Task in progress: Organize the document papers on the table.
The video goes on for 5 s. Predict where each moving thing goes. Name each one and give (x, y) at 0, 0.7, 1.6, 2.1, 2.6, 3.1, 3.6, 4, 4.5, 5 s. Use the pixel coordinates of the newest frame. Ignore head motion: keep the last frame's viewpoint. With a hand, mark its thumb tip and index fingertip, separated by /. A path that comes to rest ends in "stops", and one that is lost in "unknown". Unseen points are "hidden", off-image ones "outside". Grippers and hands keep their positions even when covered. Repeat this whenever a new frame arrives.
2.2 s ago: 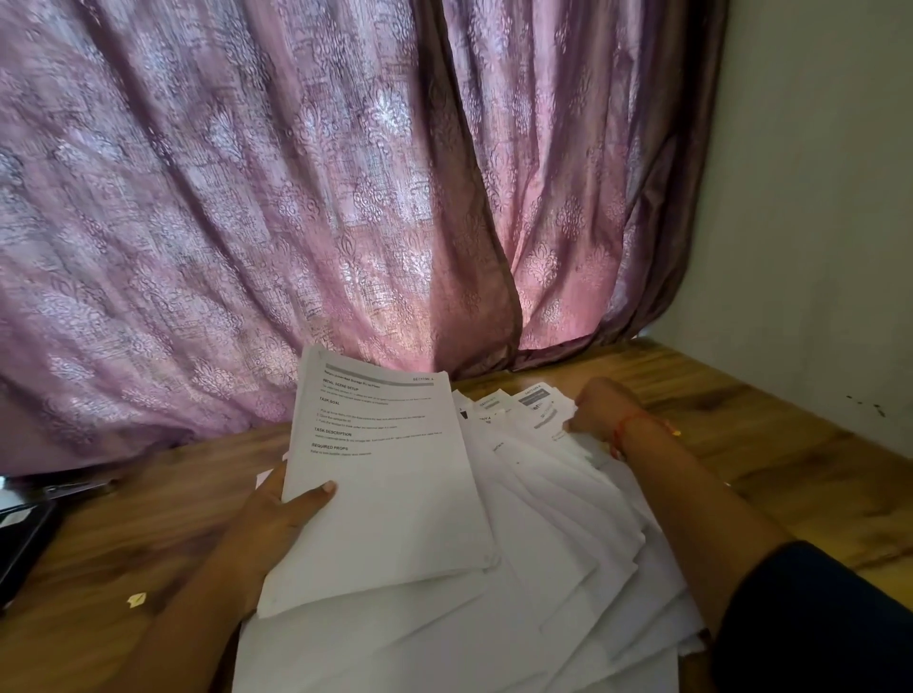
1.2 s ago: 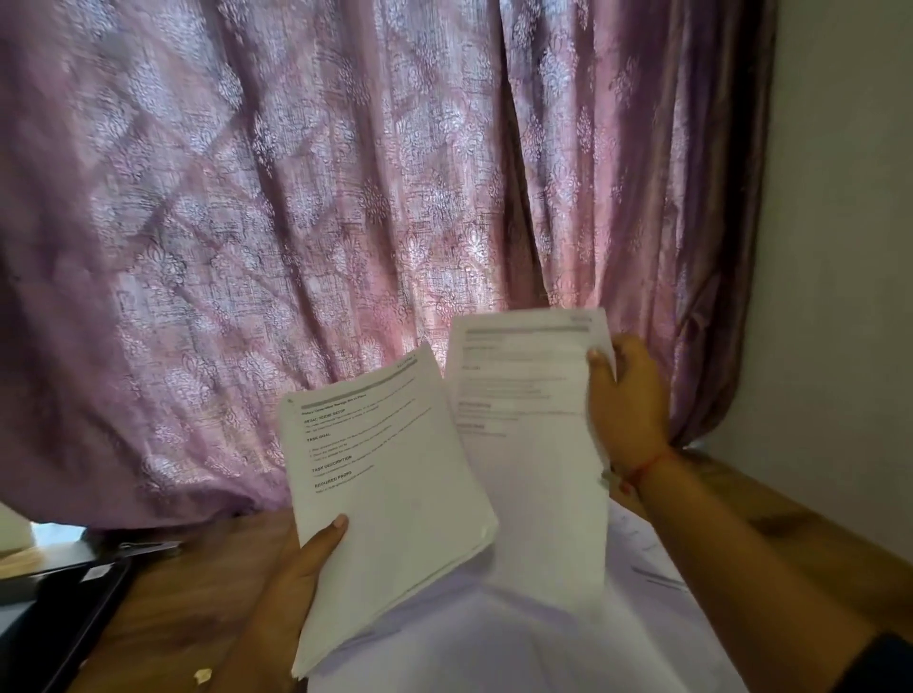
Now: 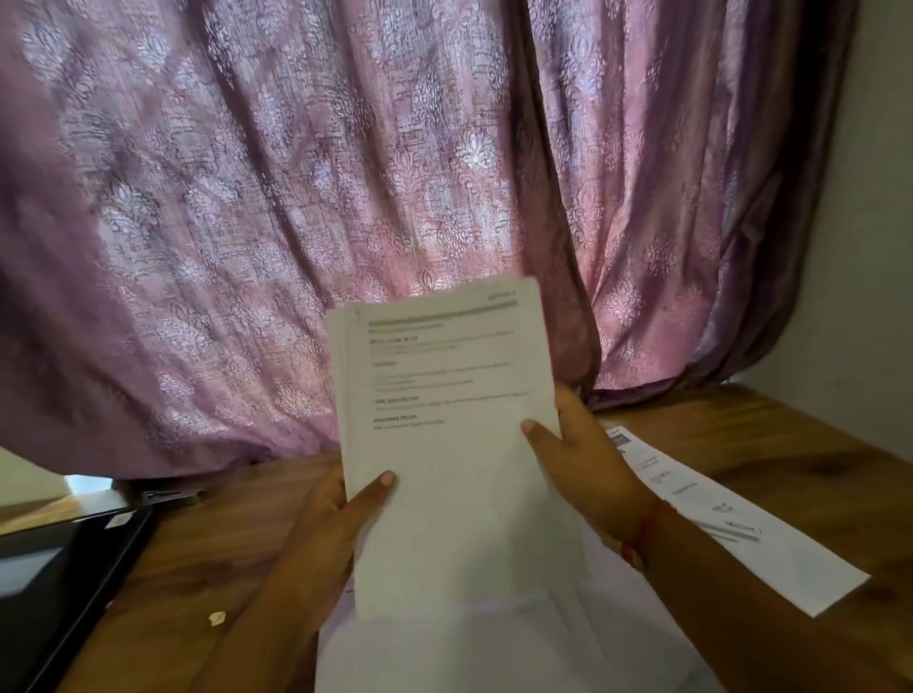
stack of printed papers: (454, 450) (450, 428) (368, 425) (349, 433) (352, 435) (361, 440) (360, 452) stops
printed white sheet with stapled corner: hidden hidden (433, 612) (441, 603) (472, 598) (463, 611) (442, 625) (409, 648) stops
left hand: (397, 477)/(398, 459) (394, 476)/(397, 450) (333, 476)/(346, 468) (327, 485)/(336, 472) (328, 486)/(333, 473) (332, 491)/(340, 483) (338, 495)/(343, 486) stops
right hand: (524, 419)/(520, 385) (525, 408)/(524, 388) (481, 500)/(479, 500) (469, 562)/(479, 537) (485, 549)/(507, 528) (463, 558)/(480, 518) (465, 573)/(469, 523) (465, 561)/(472, 522) (474, 552)/(478, 514) (490, 524)/(507, 501)

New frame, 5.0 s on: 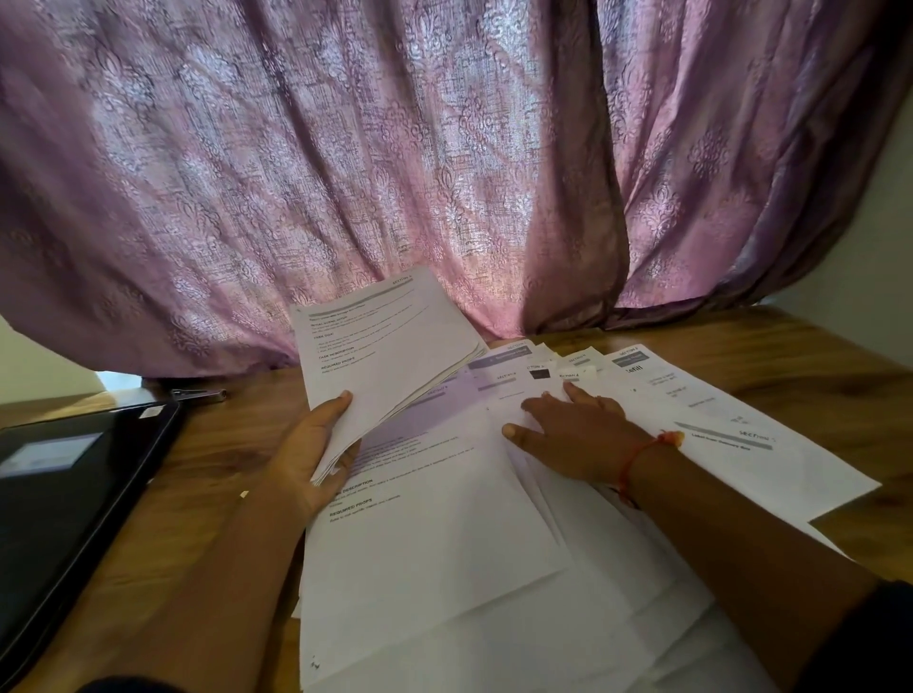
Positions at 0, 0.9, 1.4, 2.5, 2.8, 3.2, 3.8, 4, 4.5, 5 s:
stack of printed papers: (378, 356) (396, 364) (401, 367) (418, 374) (420, 376) (420, 379) (424, 383) (424, 382) (423, 384) (428, 389)
printed white sheet: (716, 463) (716, 463) (716, 463) (716, 463) (716, 463) (716, 463) (716, 463) (710, 459) (692, 445) (657, 421)
left hand: (357, 394)/(362, 390) (368, 396)/(376, 392) (370, 396)/(380, 390) (374, 398)/(380, 390) (376, 398)/(377, 389) (378, 401)/(380, 388) (379, 402)/(381, 389) stops
right hand: (505, 425)/(521, 407) (501, 436)/(523, 406) (519, 426)/(540, 403) (517, 413)/(550, 399) (508, 427)/(531, 393) (508, 432)/(543, 402) (518, 428)/(543, 399) (526, 415)/(569, 398) (529, 411)/(563, 386) (529, 412)/(558, 380)

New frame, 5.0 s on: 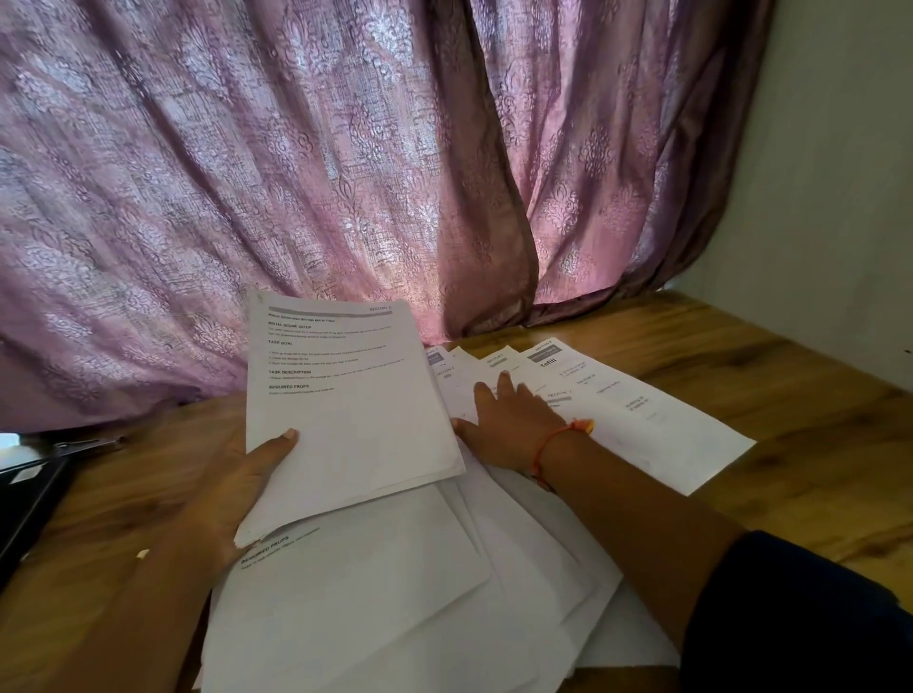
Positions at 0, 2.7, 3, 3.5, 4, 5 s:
stack of printed papers: (345, 409) (329, 383) (335, 377) (367, 396) (370, 397) (313, 380)
printed white sheet: (568, 414) (508, 282) (495, 348) (499, 403) hidden hidden
left hand: (298, 428)/(300, 414) (272, 403)/(283, 396) (274, 403)/(284, 395) (308, 411)/(316, 391) (309, 415)/(315, 397) (290, 420)/(300, 414)
right hand: (451, 420)/(480, 383) (596, 231)/(593, 227) (543, 292)/(535, 283) (491, 318)/(472, 319) (511, 333)/(498, 346) (503, 385)/(514, 393)

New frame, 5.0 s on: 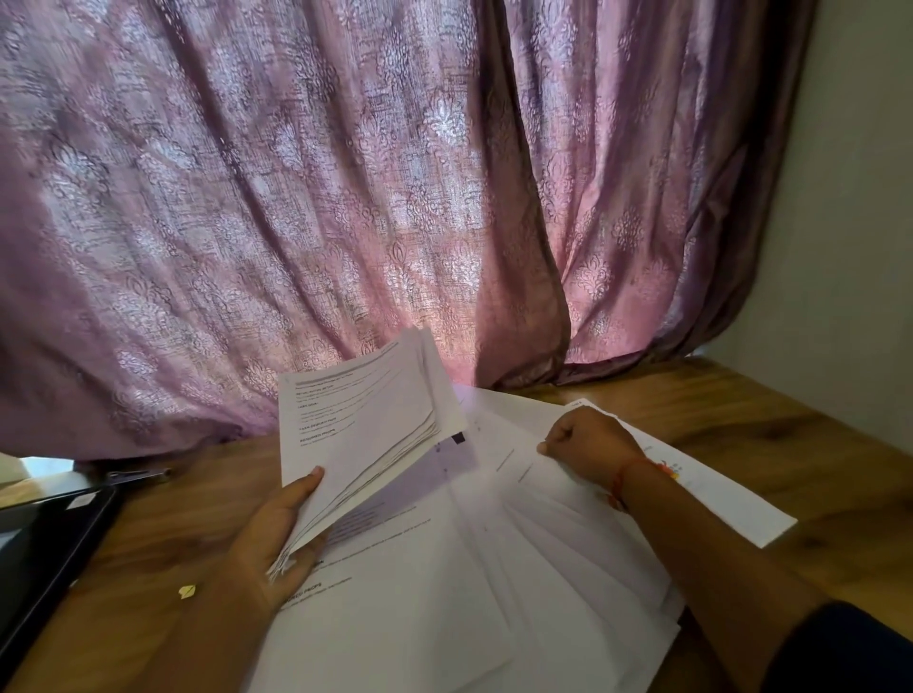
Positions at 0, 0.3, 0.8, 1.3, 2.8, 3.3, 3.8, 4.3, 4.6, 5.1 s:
right hand: (536, 443)/(547, 452) (550, 439)/(566, 449) (535, 464)/(531, 465) (532, 449)/(550, 432) (514, 441)/(526, 452) (500, 473)/(501, 457) (481, 484)/(489, 462) (457, 489)/(451, 479) (475, 497)/(484, 470) (465, 473)/(449, 450)

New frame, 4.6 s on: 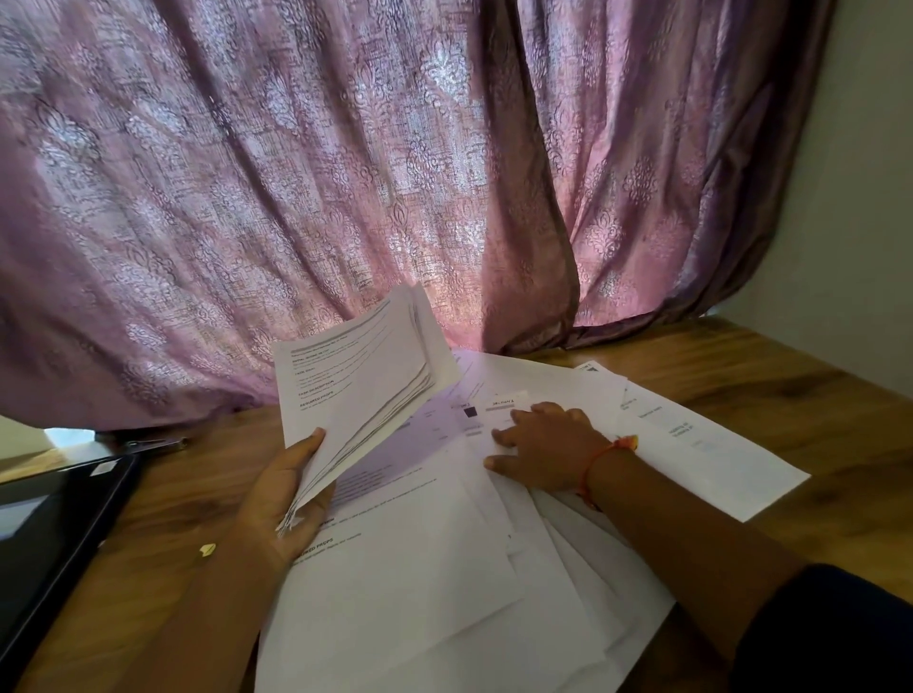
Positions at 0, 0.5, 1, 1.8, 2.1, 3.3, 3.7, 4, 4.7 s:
stack of printed papers: (355, 387) (359, 388) (362, 388) (366, 391) (368, 393) (339, 377) (333, 378) (339, 379) (341, 384)
printed white sheet: hidden hidden hidden (501, 484) (529, 459) (511, 506) (508, 522) stops
printed white sheet with stapled corner: (394, 552) (394, 552) (394, 552) (394, 552) (394, 552) (394, 552) (404, 531) (392, 540) (365, 580)
right hand: (483, 458)/(492, 433) (473, 435)/(457, 413) (424, 426)/(443, 410) (522, 417)/(519, 414) (547, 395)/(538, 379) (476, 460)/(498, 453) (450, 481)/(457, 464) (455, 495)/(453, 470) (469, 460)/(456, 436)

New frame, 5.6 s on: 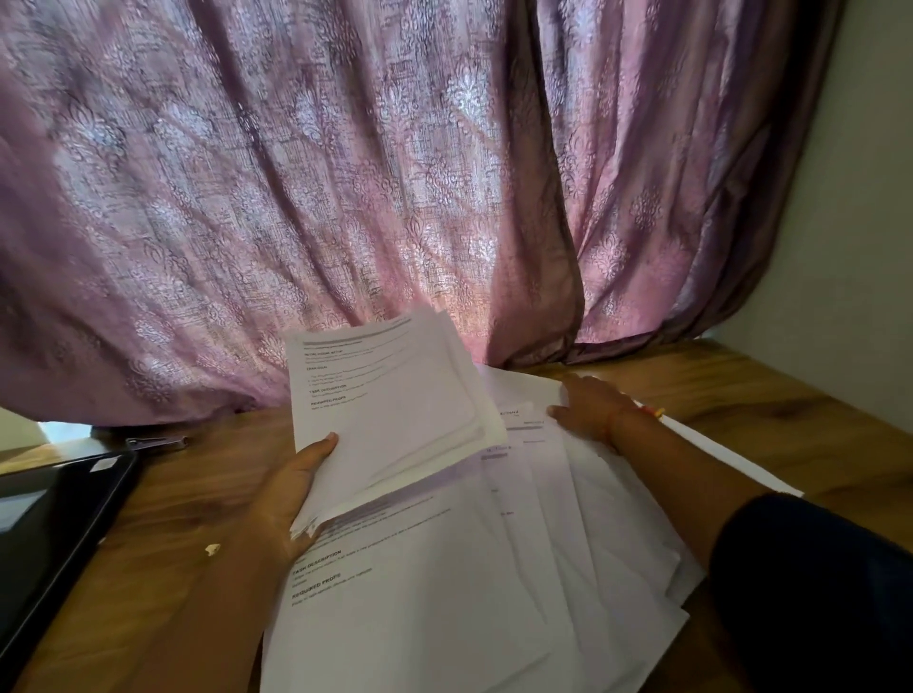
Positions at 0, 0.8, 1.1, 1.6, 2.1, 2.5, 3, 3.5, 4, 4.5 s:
stack of printed papers: (385, 412) (405, 426) (404, 427) (398, 420) (370, 393) (327, 374) (315, 360) (389, 385) (400, 391) (316, 366)
printed white sheet: (549, 403) (571, 416) (578, 421) (595, 426) (546, 279) (492, 283) (493, 327) (500, 314) hidden hidden
left hand: (338, 436)/(352, 433) (348, 439)/(353, 427) (348, 439)/(354, 427) (345, 437)/(355, 429) (322, 422)/(338, 422) (298, 410)/(325, 403) (292, 409)/(326, 396) (330, 410)/(345, 405) (344, 417)/(357, 416) (303, 416)/(316, 400)
right hand: (544, 407)/(562, 385) (561, 416)/(578, 391) (558, 419)/(585, 391) (584, 396)/(597, 379) (593, 219)/(602, 204) (581, 322)/(573, 309) (561, 365)/(557, 357) (522, 378)/(518, 366) (520, 374)/(479, 369) (442, 488)/(450, 468)

